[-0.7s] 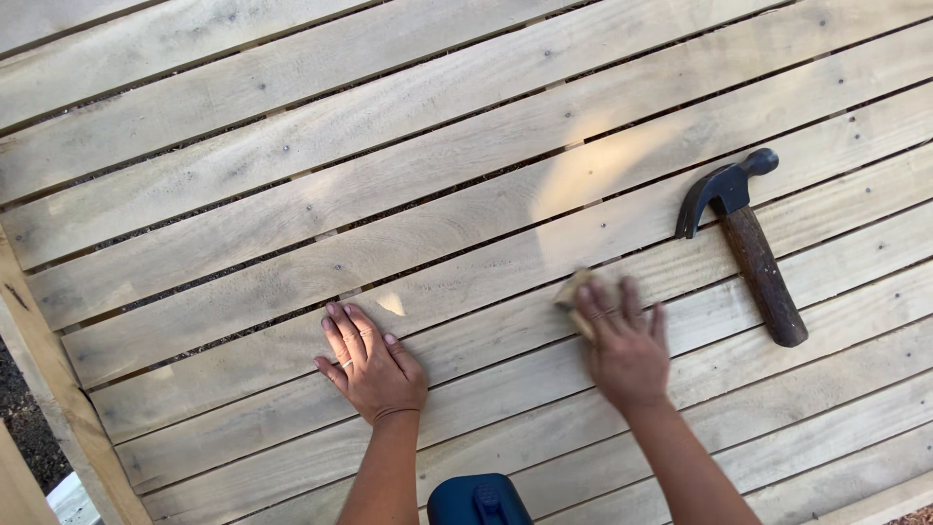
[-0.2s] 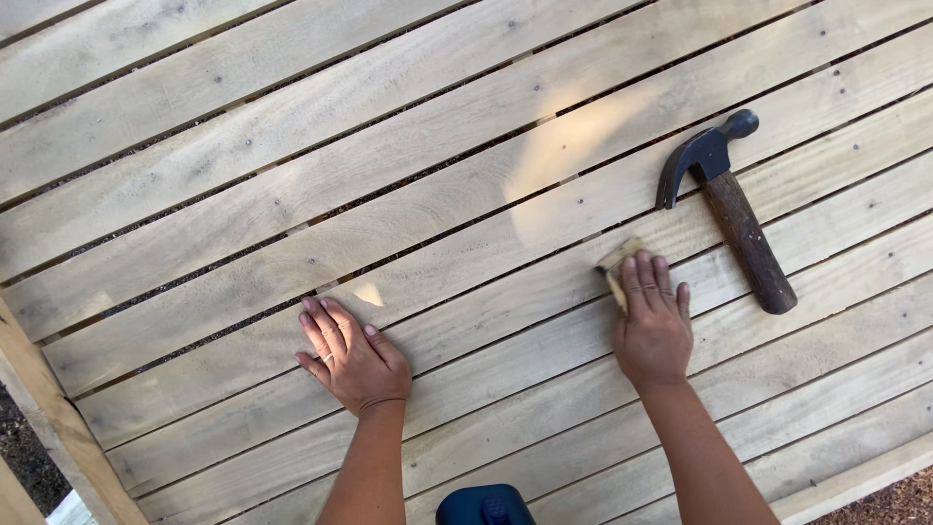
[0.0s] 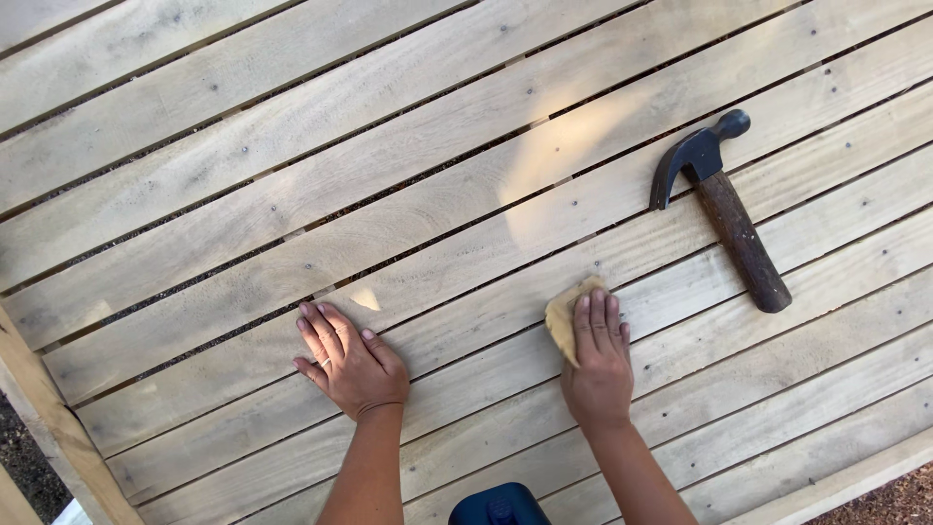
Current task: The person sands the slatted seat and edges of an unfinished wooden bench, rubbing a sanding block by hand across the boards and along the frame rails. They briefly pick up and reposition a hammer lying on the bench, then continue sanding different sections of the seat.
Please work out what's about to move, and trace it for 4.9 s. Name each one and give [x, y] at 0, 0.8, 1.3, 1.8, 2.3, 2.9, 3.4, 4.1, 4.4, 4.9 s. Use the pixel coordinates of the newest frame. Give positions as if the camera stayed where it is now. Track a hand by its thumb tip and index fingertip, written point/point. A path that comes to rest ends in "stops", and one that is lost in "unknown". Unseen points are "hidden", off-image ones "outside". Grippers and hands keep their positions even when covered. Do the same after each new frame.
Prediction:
tan folded sandpaper: [574, 315] [574, 271] [597, 233] [457, 324] [396, 338] [532, 314] [531, 360] [487, 368] [334, 434] [590, 317]
left hand: [367, 331]/[321, 303] [368, 328]/[317, 300] [372, 327]/[323, 298] [376, 318]/[328, 291] [303, 520]/[248, 512] [336, 521]/outside outside outside outside outside
right hand: [585, 325]/[594, 280] [582, 294]/[583, 248] [593, 293]/[599, 245] [490, 334]/[481, 290] [429, 354]/[410, 308] [523, 347]/[520, 302] [557, 375]/[503, 352] [528, 384]/[470, 375] [379, 439]/[312, 436] [583, 336]/[539, 310]

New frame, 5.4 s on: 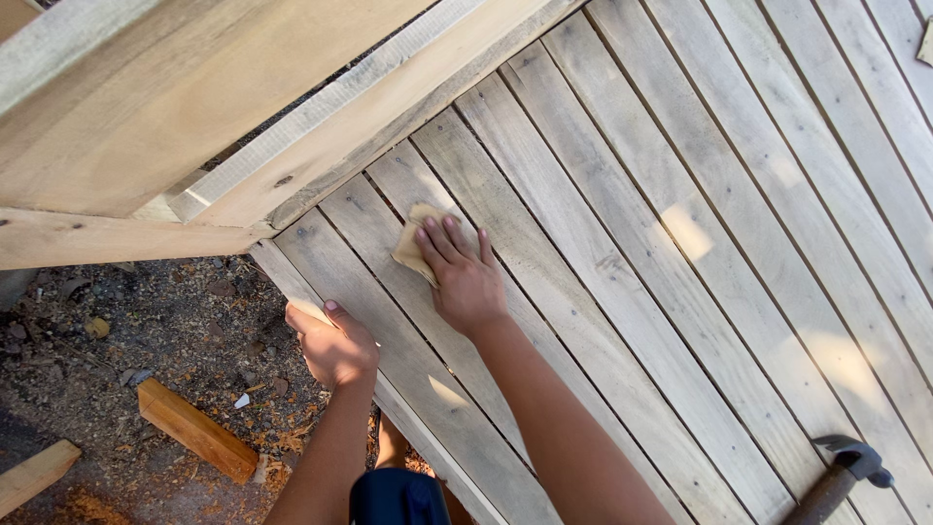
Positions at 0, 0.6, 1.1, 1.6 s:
tan folded sandpaper: [420, 241] [445, 274] [598, 514] [361, 232]
left hand: [334, 302]/[290, 306] [332, 299]/[289, 305] [338, 292]/[297, 297] [330, 290]/[292, 283]
right hand: [443, 289]/[420, 231] [460, 305]/[436, 248] [559, 478]/[551, 448] [376, 280]/[355, 222]

